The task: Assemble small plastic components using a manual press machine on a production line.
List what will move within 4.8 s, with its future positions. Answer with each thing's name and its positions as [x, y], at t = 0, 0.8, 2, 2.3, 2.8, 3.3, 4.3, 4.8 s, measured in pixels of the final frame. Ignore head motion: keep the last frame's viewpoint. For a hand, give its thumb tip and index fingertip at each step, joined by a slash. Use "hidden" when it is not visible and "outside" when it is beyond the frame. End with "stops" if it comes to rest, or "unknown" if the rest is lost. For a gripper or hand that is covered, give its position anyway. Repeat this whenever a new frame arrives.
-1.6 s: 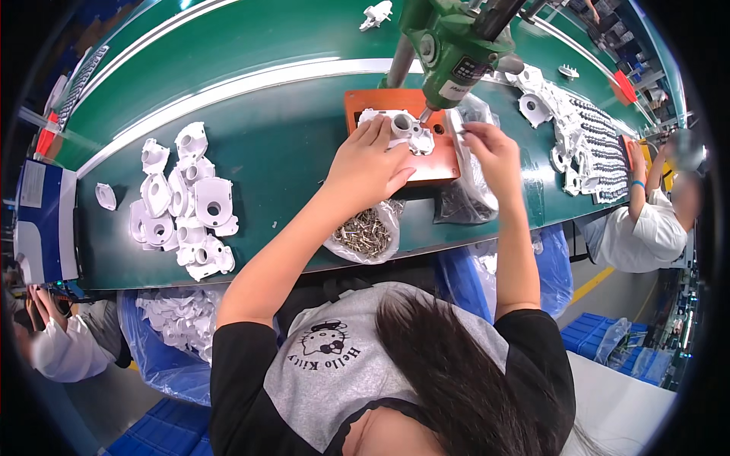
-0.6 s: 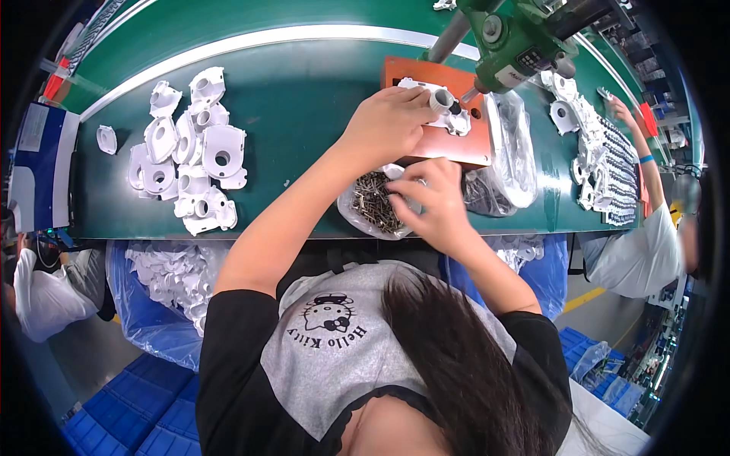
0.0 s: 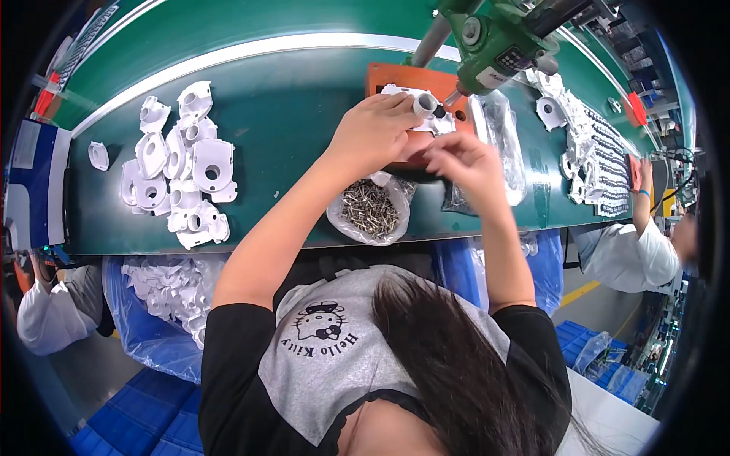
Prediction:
white plastic housing assembly: [420, 111] [427, 107] [457, 114] [450, 119] [440, 105] outside stops
metal press lever with red tip: hidden hidden [558, 146] [561, 158] [558, 40] outside hidden hidden
white plastic housing half with tube: hidden hidden hidden hidden hidden [572, 169] [549, 213] [426, 150]
white plastic cover with round hole: [213, 166] [213, 166] [213, 166] [213, 166] [213, 166] [228, 159] [257, 146] [391, 137]
small metal pin: [428, 156] [445, 106] hidden hidden hidden hidden hidden hidden
left hand: [402, 129]/[417, 120] [403, 129]/[418, 121] [396, 126]/[408, 113] [391, 124]/[397, 93] [390, 94]/[391, 77] [308, 36]/[293, 16] [260, 153]/[232, 139] [389, 165]/[375, 115]
right hand: [432, 155]/[430, 149] [448, 119]/[449, 108] [555, 288]/[550, 268] [561, 295]/[553, 267] outside [559, 179]/[573, 175] [544, 205]/[564, 189] [440, 155]/[454, 100]

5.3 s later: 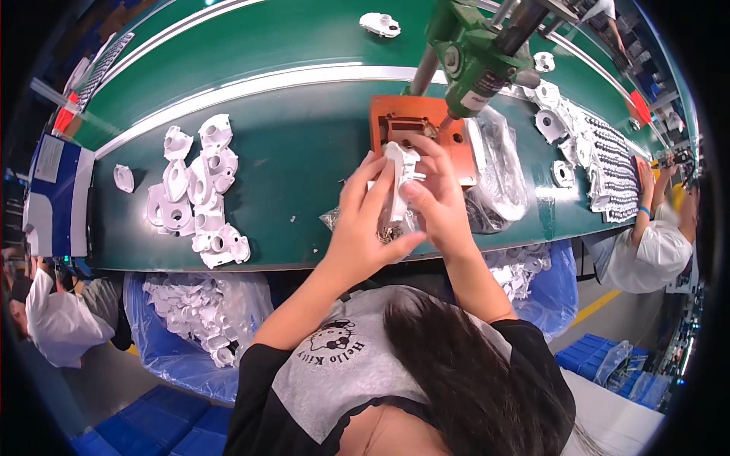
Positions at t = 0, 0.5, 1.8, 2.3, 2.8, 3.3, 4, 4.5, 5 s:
white plastic housing half with tube: [404, 180] [420, 165] [425, 136] stops
left hand: [418, 232]/[391, 165] [386, 188]/[394, 169] [417, 168]/[416, 149] [418, 170]/[416, 149] [416, 163]/[416, 147] [404, 152]/[415, 143] stops
right hand: [408, 179]/[409, 140] [471, 173]/[462, 160] [477, 194]/[475, 180] [450, 133]/[452, 127] [439, 158]/[437, 139] [390, 219]/[383, 210] [387, 213]/[386, 205] [453, 129]/[452, 130] [453, 130]/[451, 130]

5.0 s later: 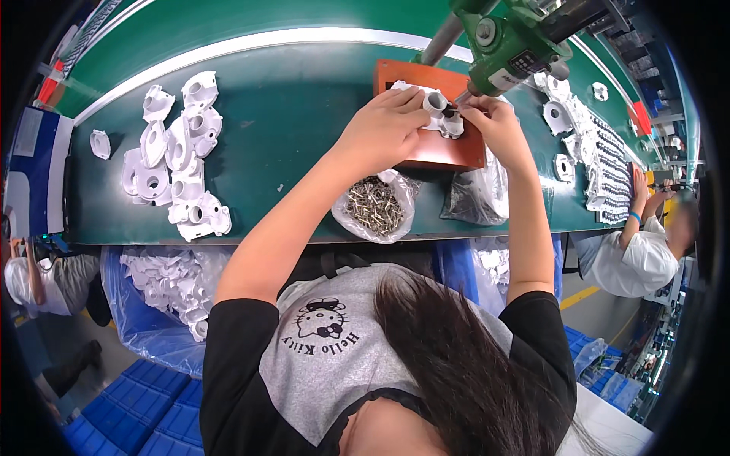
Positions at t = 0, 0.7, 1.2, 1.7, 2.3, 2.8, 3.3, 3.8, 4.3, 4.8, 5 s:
metal press lever with red tip: hidden hidden hidden [626, 91] [626, 98] [584, 6] outside hidden hidden hidden hidden
white plastic housing half with tube: [432, 108] [433, 100] [443, 103] [469, 111] [455, 114] [388, 54] outside stops
white plastic housing half with tube: [563, 168] [563, 168] [563, 168] [563, 168] [563, 168] [562, 171] [560, 173] [560, 174] [491, 162] [396, 173] [421, 195]
white plastic cover with round hole: [187, 182] [187, 182] [187, 182] [187, 182] hidden hidden hidden [191, 175] [350, 145] [377, 169] hidden
left hand: [414, 127]/[421, 120] [413, 129]/[418, 122] [417, 128]/[426, 118] [422, 132]/[427, 122] [403, 113]/[404, 84] [384, 55]/[356, 38] [272, 75]/[257, 62] [194, 175]/[180, 171] [341, 167]/[332, 134] [393, 206]/[380, 185] [400, 237]/[412, 187]
right hand: [464, 107]/[461, 106] [457, 107]/[458, 101] [532, 42]/[524, 33] [685, 132]/[682, 124] [668, 136]/[663, 88] [550, 142]/[562, 140] [549, 160]/[567, 166] [555, 166]/[574, 174] [495, 178]/[511, 141] [408, 194]/[399, 142] [433, 159]/[395, 156]

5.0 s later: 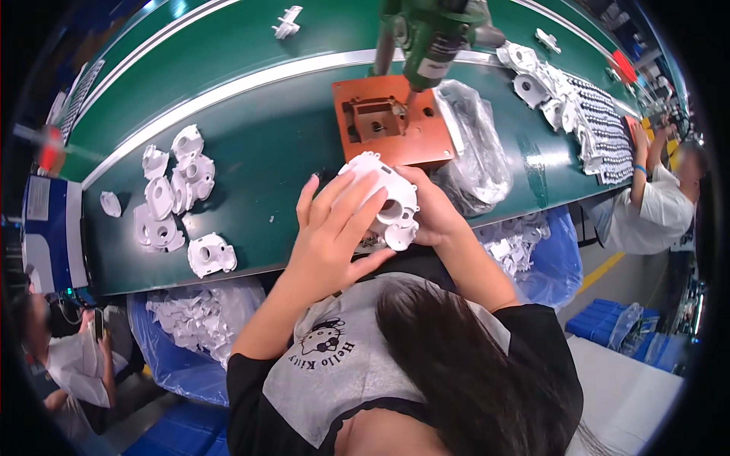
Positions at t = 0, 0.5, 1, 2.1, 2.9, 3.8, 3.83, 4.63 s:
white plastic housing half with tube: [382, 199] [407, 125] [401, 111] [400, 112] [375, 124] [361, 132] [359, 133] [369, 121]
small metal pin: hidden hidden hidden hidden hidden [373, 191] [378, 186] [412, 107]
left hand: [380, 243]/[375, 193] [372, 151]/[372, 142] [385, 134]/[382, 126] [388, 139]/[384, 130] [391, 139]/[391, 123] stops
right hand: [397, 164]/[361, 169] [480, 158]/[475, 151] [474, 196]/[471, 188] [480, 151]/[472, 144] [416, 127]/[412, 112] [382, 196]/[382, 189] [387, 192]/[387, 185] [416, 107]/[421, 103]

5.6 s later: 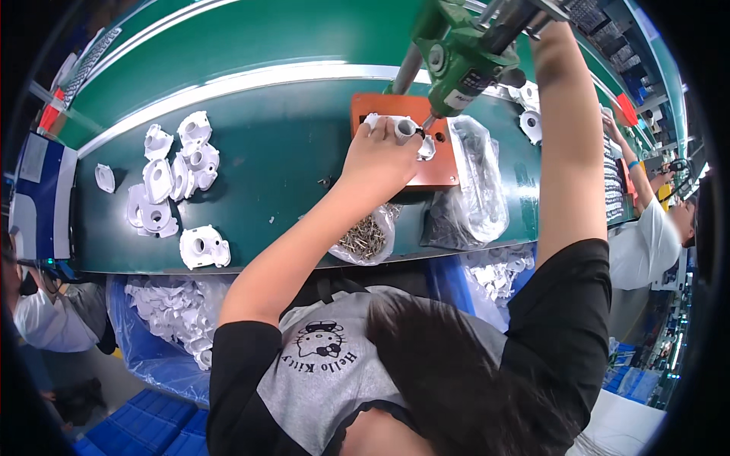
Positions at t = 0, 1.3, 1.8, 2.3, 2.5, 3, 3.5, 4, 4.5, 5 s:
white plastic housing half with tube: [403, 135] [332, 43] [324, 1] [324, 1] [324, 1] [324, 1] [324, 1] [324, 1] hidden hidden
white plastic housing half: [105, 178] [105, 178] [105, 178] [105, 176] [104, 164] [110, 152] [147, 160] [348, 211] [345, 206] [373, 176]
white plastic cover with round hole: [532, 125] hidden [527, 122] [519, 156] [516, 170] [499, 182] [469, 185] [380, 201] [362, 212] [389, 186]
left hand: [414, 155]/[416, 135] [353, 64]/[337, 50] [139, 140]/[129, 125] [112, 198]/[99, 183] [110, 189]/[102, 166] [117, 159]/[109, 149] [155, 120]/[154, 94] [337, 205]/[330, 161] [334, 200]/[328, 170] [346, 188]/[326, 176]
right hand: [601, 9]/[598, 4] [509, 113]/[521, 105] [517, 126]/[530, 127] [524, 158]/[536, 144] [525, 168]/[537, 154] [507, 182]/[508, 159] [471, 174]/[472, 142] [379, 176]/[364, 143] [361, 196]/[352, 174] [384, 174]/[391, 146]

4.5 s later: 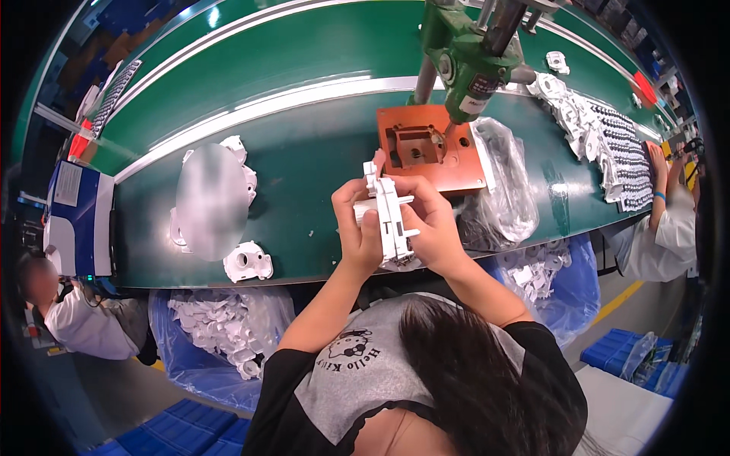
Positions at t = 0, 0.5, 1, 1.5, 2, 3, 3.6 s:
white plastic housing half: [379, 214] [415, 184] [451, 146] [439, 143] [433, 142] [424, 146] [426, 146]
white plastic cover with round hole: [395, 219] [410, 194] hidden hidden hidden hidden hidden
left hand: [369, 209]/[362, 182] [380, 198]/[361, 187] [413, 169]/[413, 160] [426, 171]/[426, 154] [435, 177]/[428, 156] [417, 164]/[429, 152] [417, 162]/[429, 150]
right hand: [395, 204]/[385, 184] [415, 182]/[420, 155] [507, 179]/[500, 172] [486, 200]/[483, 191] [452, 138]/[454, 134] [410, 231]/[409, 221] [398, 238]/[396, 229]

